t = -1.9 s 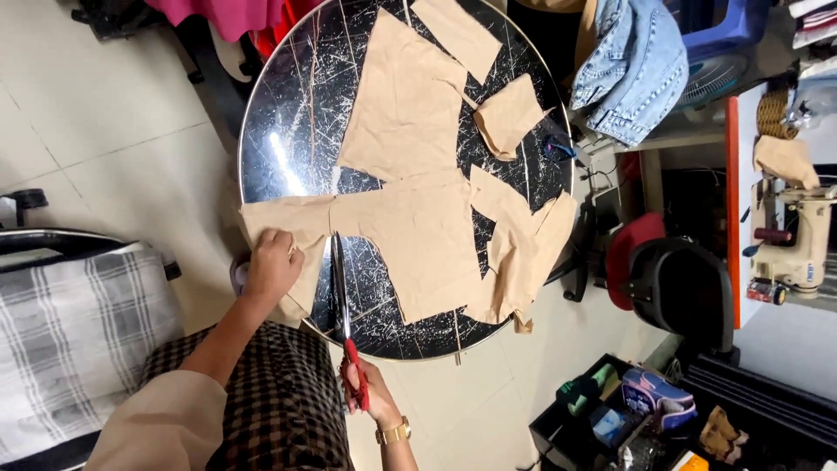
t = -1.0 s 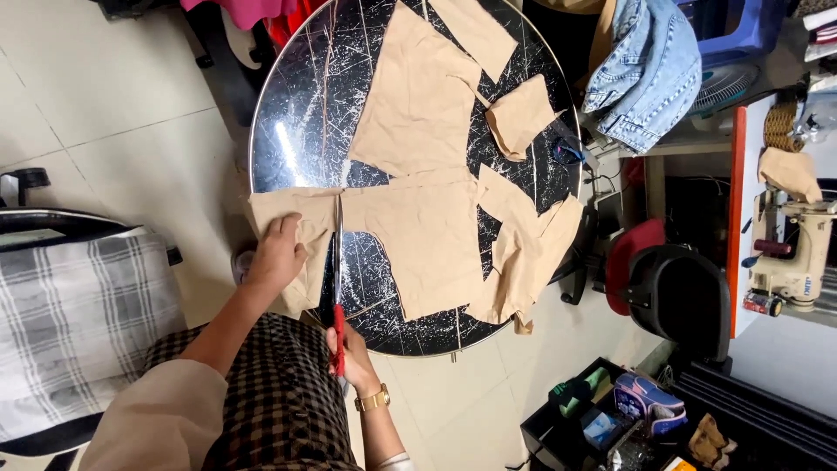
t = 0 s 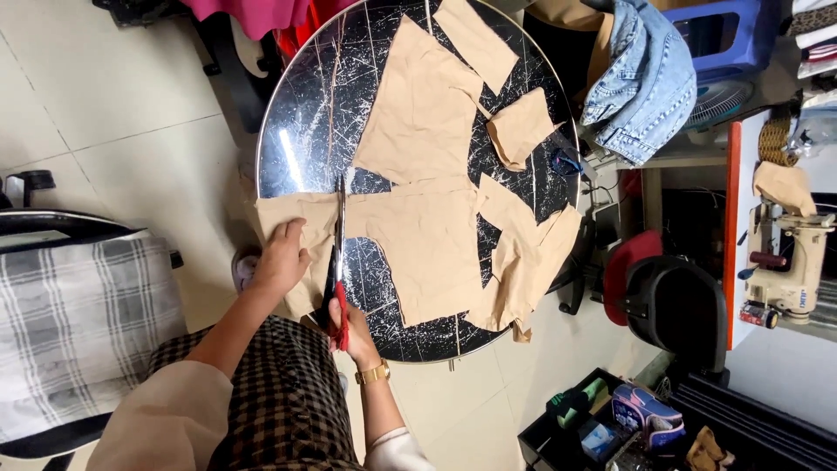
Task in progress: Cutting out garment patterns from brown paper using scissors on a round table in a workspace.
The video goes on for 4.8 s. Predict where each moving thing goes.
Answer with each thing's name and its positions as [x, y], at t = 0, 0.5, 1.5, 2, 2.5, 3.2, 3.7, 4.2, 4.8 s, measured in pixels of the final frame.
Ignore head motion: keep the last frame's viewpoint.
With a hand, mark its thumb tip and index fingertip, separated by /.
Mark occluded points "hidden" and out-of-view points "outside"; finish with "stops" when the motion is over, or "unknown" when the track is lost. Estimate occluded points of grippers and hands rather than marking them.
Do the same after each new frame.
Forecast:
red-handled scissors: [340, 277] [334, 299] [533, 398] [558, 400] [580, 402] [550, 374] [542, 366] [503, 358] [469, 331]
brown paper offcut: [301, 235] [291, 247] hidden hidden [693, 215] [529, 216] stops
brown paper bodice pattern piece: [425, 246] [425, 246] [425, 246] [425, 246] [425, 246] [404, 244] [400, 249] [338, 242] [338, 244]
right hand: [331, 298]/[327, 320] [329, 327]/[330, 352] [533, 424]/[506, 433] unknown

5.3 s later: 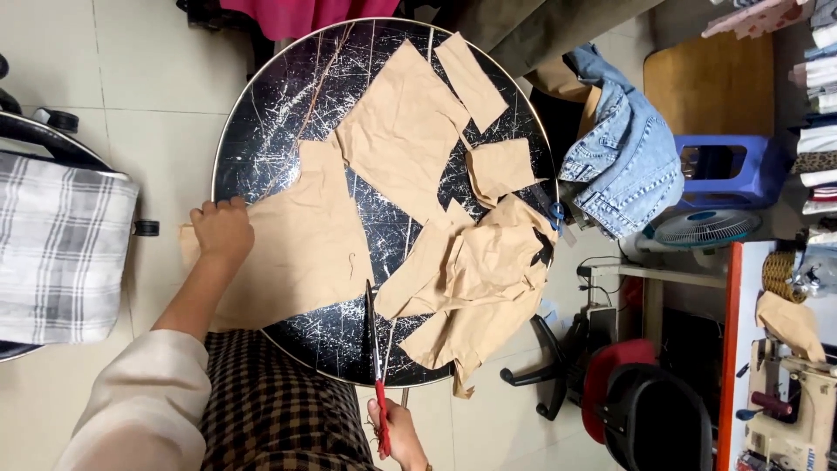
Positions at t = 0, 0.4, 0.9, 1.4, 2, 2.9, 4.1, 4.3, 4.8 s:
red-handled scissors: [378, 373] [378, 370] [380, 383] [375, 349] [373, 348] [368, 329] [356, 300] [355, 293] [348, 280]
left hand: [233, 226]/[234, 215] [324, 240]/[323, 206] [326, 226]/[317, 194] [320, 225]/[313, 193] stops
right hand: [368, 399]/[378, 423] [367, 396]/[375, 421] [375, 413]/[381, 431] [370, 377]/[371, 383] [364, 374]/[379, 392] [362, 357]/[376, 370] [347, 325]/[360, 341] [345, 317]/[352, 311] [338, 300]/[345, 319]

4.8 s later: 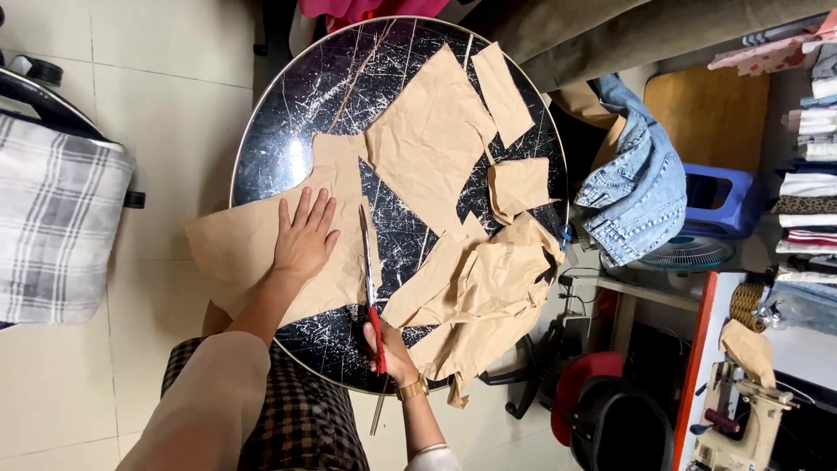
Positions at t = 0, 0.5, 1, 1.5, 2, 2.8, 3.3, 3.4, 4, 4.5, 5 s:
red-handled scissors: [371, 298] [368, 284] [366, 268] [364, 255] [364, 247] [362, 231] [366, 229] [368, 226] [368, 217] [367, 219] [398, 306]
right hand: [362, 320]/[365, 338] [360, 306]/[364, 325] [355, 290]/[362, 311] [348, 276]/[354, 298] [351, 270]/[357, 292] [351, 251]/[357, 272] [357, 246]/[362, 266] [360, 244]/[366, 263] [360, 240]/[369, 258] [353, 240]/[364, 261] [380, 327]/[389, 334]

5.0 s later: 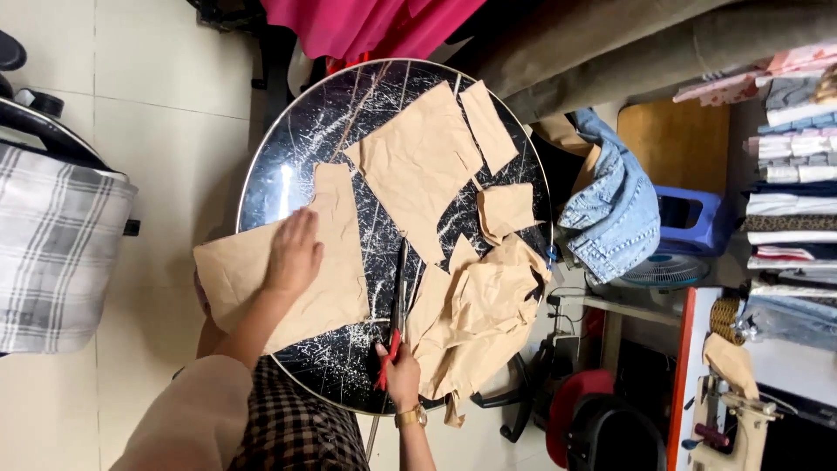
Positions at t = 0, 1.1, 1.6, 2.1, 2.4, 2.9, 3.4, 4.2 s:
brown paper bodice pattern piece: [298, 272] [315, 279] [312, 261] [329, 232] [339, 231] [339, 231] [339, 231] [326, 247]
crumpled brown paper pattern pieces: hidden hidden hidden hidden [363, 265] [391, 383] [462, 345] outside
left hand: [321, 241]/[315, 212] [317, 218]/[320, 222] [315, 213]/[324, 201] [369, 287]/[377, 298] [374, 176]/[366, 174] [393, 149]/[383, 148] [450, 347]/[435, 343] [301, 221]/[296, 210]
right hand: [379, 346]/[387, 353] [388, 373]/[402, 357] [388, 368]/[406, 351] [357, 285]/[375, 267] [381, 314]/[394, 304] [421, 417]/[408, 429] [434, 405]/[447, 392] outside

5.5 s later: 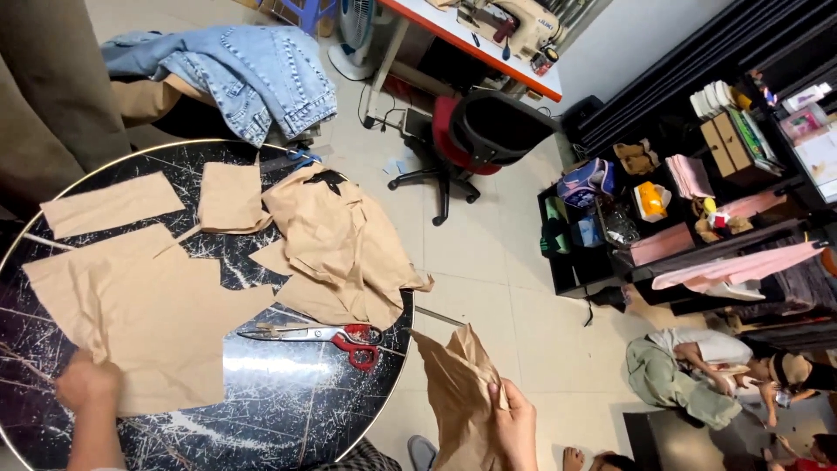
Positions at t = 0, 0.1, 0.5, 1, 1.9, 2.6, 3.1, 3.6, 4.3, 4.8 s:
brown paper offcut: [318, 229] [318, 229] [318, 229] [318, 229] [241, 230] [237, 207] stops
brown paper bodice pattern piece: [146, 327] [147, 328] [119, 378] stops
crumpled brown paper pattern pieces: [460, 399] [463, 399] [502, 389] [517, 353] [519, 291] [521, 303] [519, 315] [521, 324] [509, 310] [490, 313]
large jagged brown paper remnant: [351, 281] [351, 281] [351, 281] [351, 281] [351, 281] [351, 281] [351, 281] [375, 239] [434, 212] [436, 318]
left hand: [108, 366]/[99, 367] [105, 367]/[97, 369] [105, 423]/[66, 429] [359, 290]/[335, 267] [204, 273]/[209, 267] [393, 267]/[375, 242] [409, 279]/[409, 259] [412, 218]/[410, 209] [383, 250]/[396, 218] [339, 366]/[317, 363]
right hand: [492, 385]/[483, 388] [497, 383]/[487, 387] [546, 390]/[546, 394] [559, 331]/[554, 332] [547, 270]/[543, 270] [549, 281]/[544, 281] [547, 296]/[543, 297] [552, 309]/[545, 305] [534, 285]/[529, 286] [510, 282]/[504, 284]

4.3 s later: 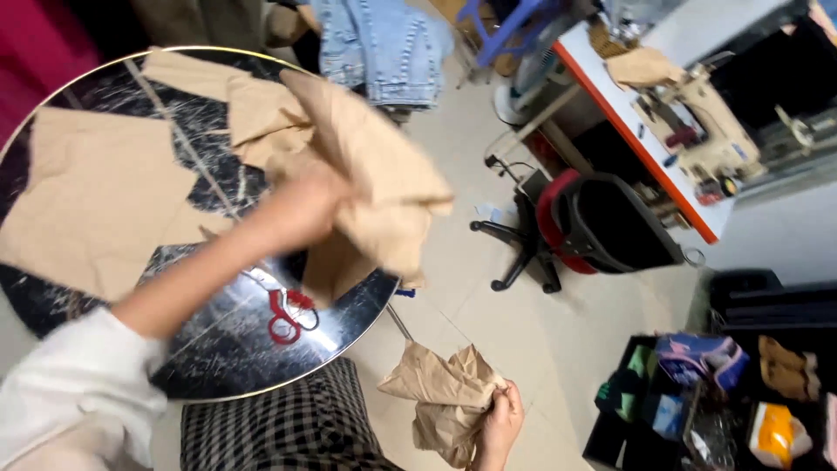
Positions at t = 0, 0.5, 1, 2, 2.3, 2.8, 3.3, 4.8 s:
crumpled brown paper pattern pieces: [447, 396] [419, 381] [430, 408] [421, 405] [413, 390] [409, 396] [390, 374] [243, 361]
large jagged brown paper remnant: [366, 190] [248, 288] stops
brown paper pattern sheet: hidden [270, 232] [274, 234] [269, 231] [268, 263] [266, 255] [124, 153] outside
left hand: [326, 217]/[365, 198] [257, 322]/[245, 305] [262, 246]/[254, 257] [186, 277]/[196, 281] [201, 302]/[203, 299] [235, 284]/[244, 280] [6, 142]/[28, 127] [46, 132]/[49, 85]
right hand: [496, 391]/[489, 387] [466, 364]/[457, 361] [486, 393]/[477, 387] [474, 370]/[464, 372] [461, 356]/[452, 362] [452, 361]/[446, 361] [436, 350]/[430, 344] [306, 350]/[304, 347]

